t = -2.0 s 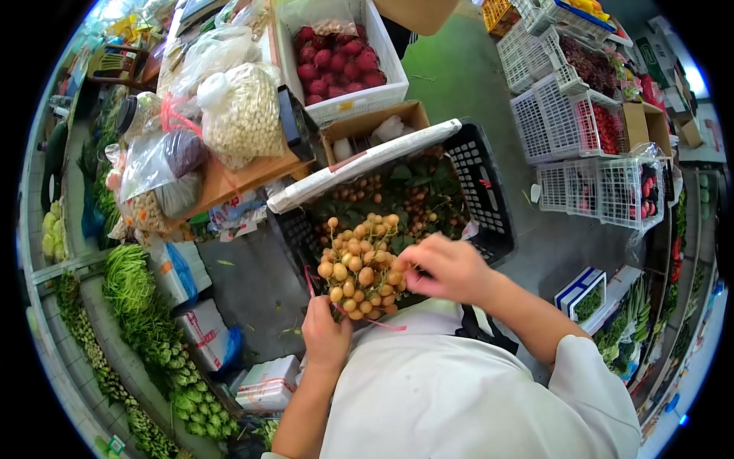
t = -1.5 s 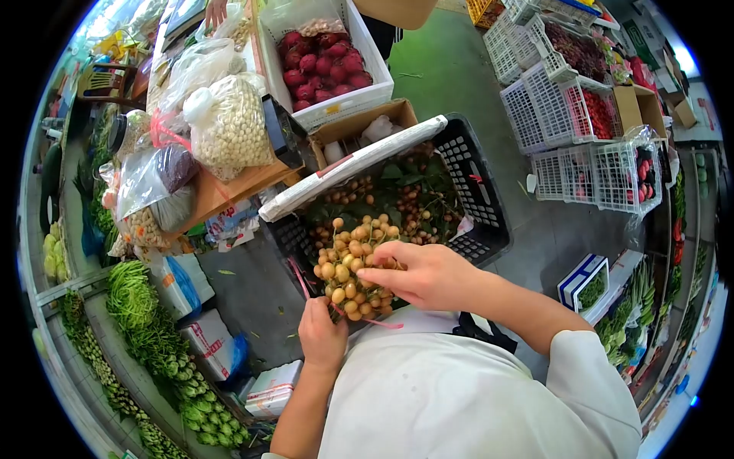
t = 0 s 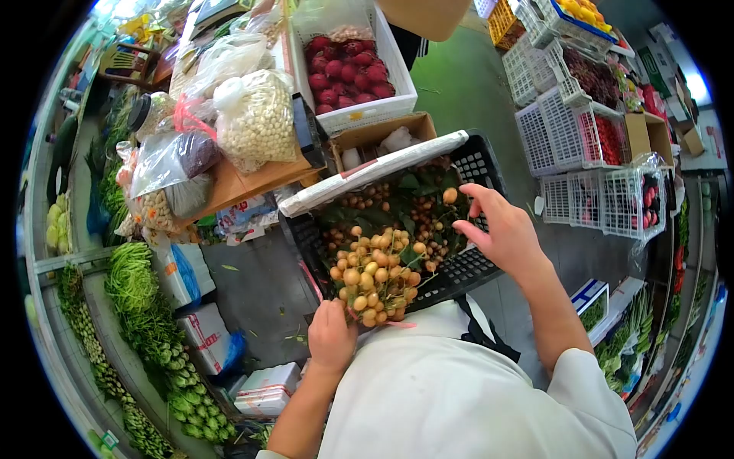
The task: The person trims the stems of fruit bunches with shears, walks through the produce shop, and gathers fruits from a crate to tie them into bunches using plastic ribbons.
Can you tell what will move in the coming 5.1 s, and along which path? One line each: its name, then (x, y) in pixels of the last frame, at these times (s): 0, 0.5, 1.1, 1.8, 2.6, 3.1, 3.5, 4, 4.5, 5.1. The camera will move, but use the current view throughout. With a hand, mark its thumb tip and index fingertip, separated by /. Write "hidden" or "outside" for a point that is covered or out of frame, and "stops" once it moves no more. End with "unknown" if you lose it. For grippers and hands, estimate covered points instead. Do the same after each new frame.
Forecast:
bunch of yellow-brown fruit: (374, 275) (376, 254) (375, 251) (361, 253) (370, 257) (373, 251) (373, 247) (371, 247) stops
pink plastic ribbon: (353, 318) (365, 286) (362, 284) (363, 276) (363, 264) (362, 285) (363, 280) (363, 274) (374, 268) (369, 265)
left hand: (348, 316)/(344, 304) (356, 286)/(350, 276) (360, 282)/(347, 277) (368, 287)/(354, 278) (359, 270)/(354, 282) (366, 270)/(361, 280) (372, 259)/(362, 273) (365, 264)/(363, 278) stops
right hand: (459, 228)/(465, 208) (388, 303)/(392, 299) (381, 302)/(393, 303) (370, 264)/(379, 275) (381, 257)/(389, 263) (370, 290)/(373, 284) (359, 294)/(369, 286) (378, 275)/(380, 270) (375, 270)/(376, 270) (369, 270)/(371, 267)

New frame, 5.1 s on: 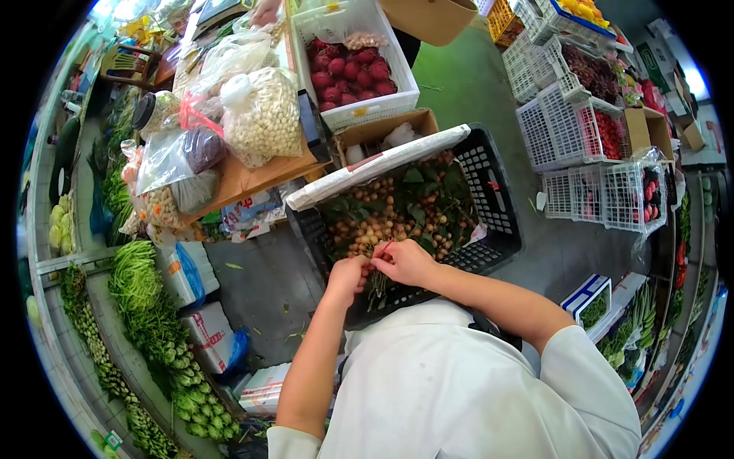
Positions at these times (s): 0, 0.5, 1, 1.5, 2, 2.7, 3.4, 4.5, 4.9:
left hand: (366, 259)/(366, 266) (362, 258)/(363, 263) (364, 257)/(370, 262) (364, 257)/(366, 260) (372, 262)/(370, 258) (371, 257)/(372, 260) (377, 260)/(380, 260) (364, 258)/(361, 258) (361, 259)/(360, 264)
right hand: (376, 261)/(377, 259) (372, 268)/(373, 269) (374, 252)/(374, 238) (377, 267)/(374, 261) (377, 259)/(380, 258) (381, 262)/(383, 259) (384, 263)/(389, 261) (405, 283)/(410, 279) (412, 276)/(416, 271)

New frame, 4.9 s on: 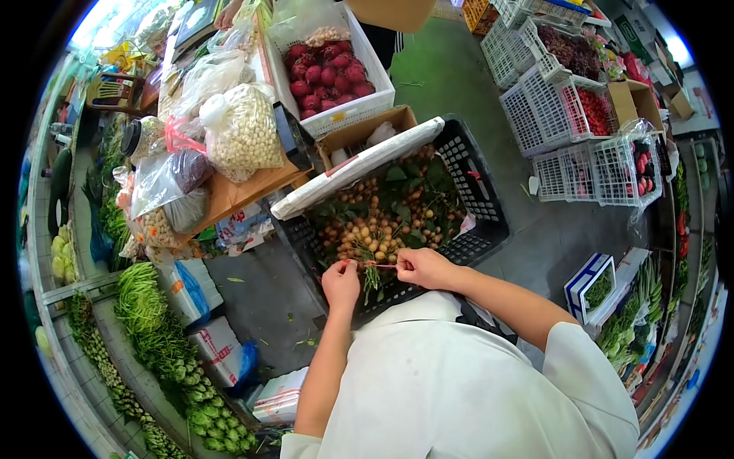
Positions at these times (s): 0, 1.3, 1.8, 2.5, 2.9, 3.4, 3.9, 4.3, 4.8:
bunch of yellow-brown fruit: (369, 246) (364, 239) (358, 242) (360, 240) (359, 243) (361, 242) (371, 249) (384, 248) (394, 251)
pink plastic ribbon: (372, 264) (366, 252) (364, 243) (367, 251) (367, 252) (368, 257) (371, 262) (379, 265) (295, 325)
left hand: (350, 261)/(349, 266) (363, 255)/(367, 260) (363, 254)/(363, 260) (370, 260)/(368, 255) (366, 258)/(364, 256) (361, 257)/(364, 258) (351, 270)/(348, 251) (367, 267)/(379, 250) (372, 277)/(362, 263)
right hand: (400, 272)/(404, 268) (373, 265)/(372, 259) (372, 263)/(368, 256) (372, 261)/(369, 254) (371, 257)/(372, 252) (381, 262)/(386, 258) (401, 258)/(399, 248) (434, 253)/(432, 246) (449, 256)/(448, 250)

